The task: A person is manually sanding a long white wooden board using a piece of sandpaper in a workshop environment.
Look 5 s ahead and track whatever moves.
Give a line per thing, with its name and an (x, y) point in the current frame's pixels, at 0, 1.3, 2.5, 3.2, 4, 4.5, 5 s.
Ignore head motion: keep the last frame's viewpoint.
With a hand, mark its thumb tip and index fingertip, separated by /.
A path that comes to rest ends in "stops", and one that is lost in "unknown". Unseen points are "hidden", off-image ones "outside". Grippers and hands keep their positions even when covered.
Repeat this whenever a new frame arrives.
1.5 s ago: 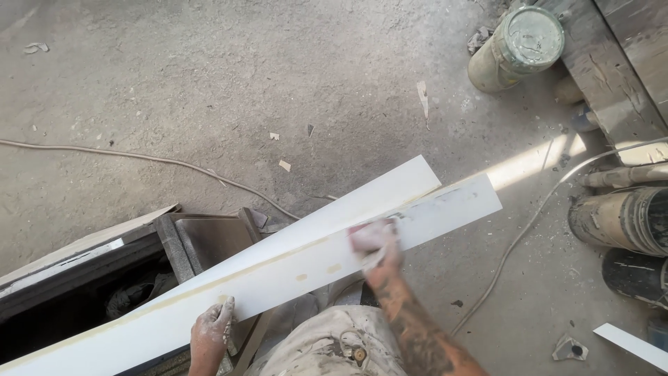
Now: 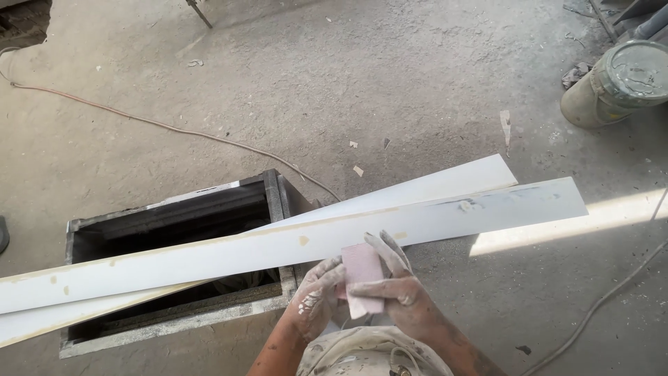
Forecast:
pink sandpaper: (362, 276) (397, 227) (282, 240) (236, 244) (288, 240) (269, 239) (264, 243)
left hand: (343, 271)/(344, 264) (197, 238)/(195, 261) (191, 236)/(192, 255) stops
right hand: (361, 303)/(355, 294) (373, 224)/(379, 211) (265, 248)/(271, 237) (224, 256)/(220, 247) (273, 248)/(274, 232) (256, 247)/(255, 233) (252, 251)/(250, 241)

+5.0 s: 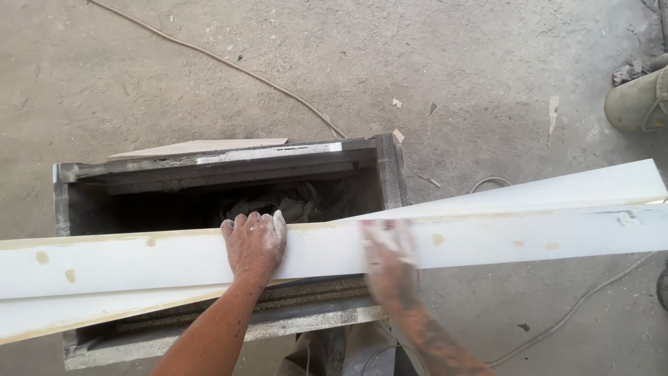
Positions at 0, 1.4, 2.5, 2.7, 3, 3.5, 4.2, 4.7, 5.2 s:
pink sandpaper: (387, 236) (512, 221) (498, 222) (538, 222) (491, 227) (520, 231) (559, 243) (453, 232) (343, 264)
left hand: (280, 213)/(268, 233) (281, 214)/(268, 235) (274, 213)/(265, 244) (268, 217)/(260, 242) (266, 217)/(259, 237) (258, 214)/(249, 242) (274, 213)/(263, 243) stops
right hand: (369, 245)/(364, 230) (498, 224)/(497, 211) (478, 228)/(482, 206) (527, 230)/(518, 209) (473, 242)/(477, 223) (517, 244)/(531, 218) (541, 246)/(539, 229) (444, 247)/(426, 233) (325, 281)/(316, 262)

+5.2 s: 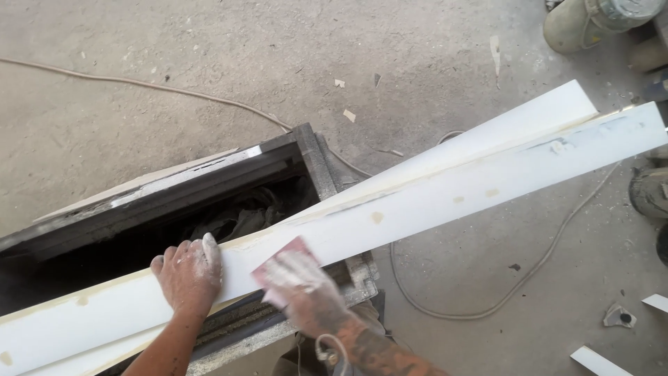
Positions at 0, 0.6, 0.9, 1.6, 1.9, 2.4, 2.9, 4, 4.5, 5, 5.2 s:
pink sandpaper: (285, 267) (291, 271) (479, 205) (574, 185) (342, 233) (483, 180) (549, 149) (444, 319) (481, 262) (365, 233) (320, 241)
left hand: (208, 236)/(208, 266) (205, 235)/(206, 270) (205, 235)/(209, 271) (199, 237)/(207, 267) (201, 231)/(197, 265) (189, 239)/(190, 262) (196, 234)/(200, 265) (413, 287)/(396, 333) (460, 246)/(466, 250) (387, 247)/(392, 220) (357, 239)/(359, 220)
right hand: (269, 290)/(256, 273) (284, 304)/(273, 279) (479, 226)/(470, 210) (571, 189)/(569, 177) (323, 255)/(316, 240) (466, 186)/(464, 162) (534, 153)/(532, 144) (449, 279)/(452, 306) (483, 234)/(466, 236) (484, 205)/(471, 175) (484, 205)/(471, 173)

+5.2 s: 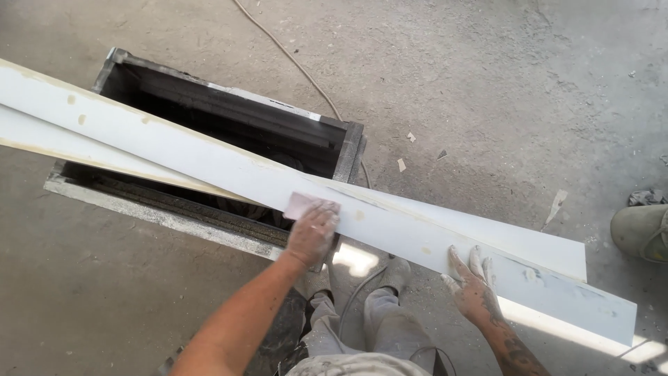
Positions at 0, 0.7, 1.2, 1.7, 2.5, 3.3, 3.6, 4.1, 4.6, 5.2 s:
pink sandpaper: (309, 209) (304, 208) (371, 234) (328, 212) (394, 249) (402, 238) (346, 208) (375, 218) (339, 211) (384, 227)
left hand: (334, 228)/(346, 217) (325, 215)/(330, 200) (385, 249)/(401, 241) (335, 219)/(356, 213) (401, 270)/(419, 259) (414, 249)/(423, 232) (355, 214)/(361, 201) (383, 225)/(401, 217) (360, 212)/(357, 203) (402, 228)/(401, 214)
right hand: (443, 276)/(451, 247) (441, 280)/(449, 249) (442, 285)/(449, 252) (447, 284)/(451, 253) (488, 280)/(492, 258) (513, 293)/(509, 274) (513, 295)/(507, 275) (512, 295)/(511, 277) (507, 298)/(510, 277) (512, 302)/(507, 282)

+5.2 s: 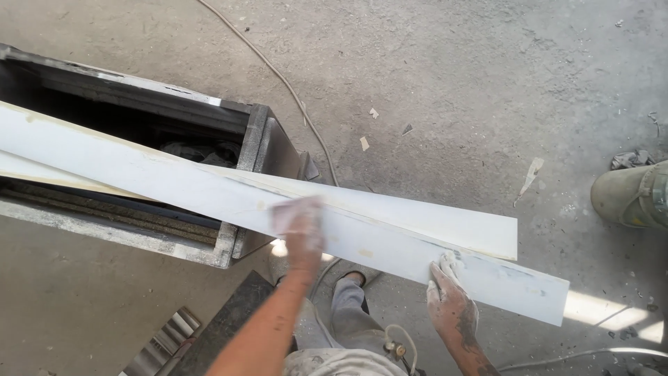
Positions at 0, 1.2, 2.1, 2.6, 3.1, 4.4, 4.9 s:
pink sandpaper: (295, 215) (364, 267) (286, 323) (352, 219) (341, 219) (348, 215) (338, 217)
left hand: (313, 215)/(316, 200) (365, 293)/(393, 272) (296, 285)/(281, 309) outside outside unknown
right hand: (435, 286)/(434, 264) (433, 285)/(437, 265) (270, 319)/(283, 298) (343, 231)/(347, 227) (332, 234)/(335, 223) (344, 232)/(343, 206) (330, 204)/(332, 215)

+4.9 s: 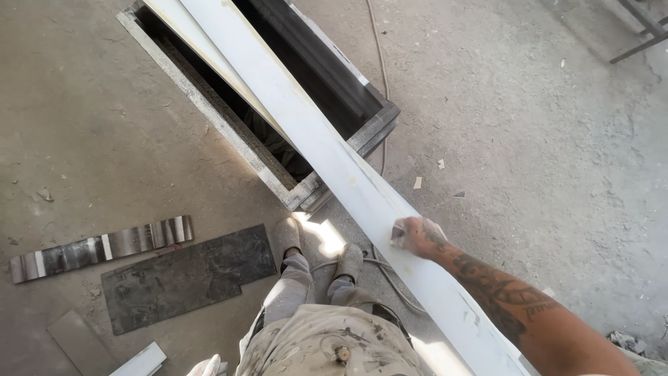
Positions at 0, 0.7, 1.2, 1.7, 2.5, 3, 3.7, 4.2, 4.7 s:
pink sandpaper: (398, 233) (395, 239) (398, 235) (418, 243) (413, 260) (410, 247) (412, 268) (405, 252) (401, 253)
right hand: (401, 219)/(391, 228) (392, 248)/(393, 250) (387, 246)/(394, 245) (408, 252)/(410, 254) (405, 270)/(408, 270) (398, 256)/(404, 252) (408, 273)/(411, 279) (396, 260)/(398, 260) (400, 255)/(395, 258)

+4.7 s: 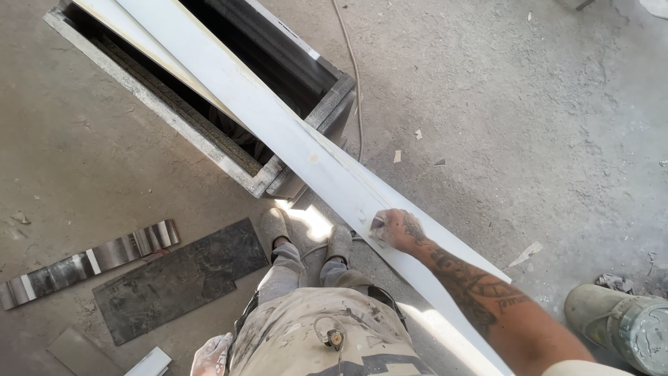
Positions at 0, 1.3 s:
pink sandpaper: (377, 223) (396, 224)
left hand: (230, 335)/(231, 335) (231, 336)/(232, 319)
right hand: (376, 226)/(371, 230) (386, 229)/(392, 228)

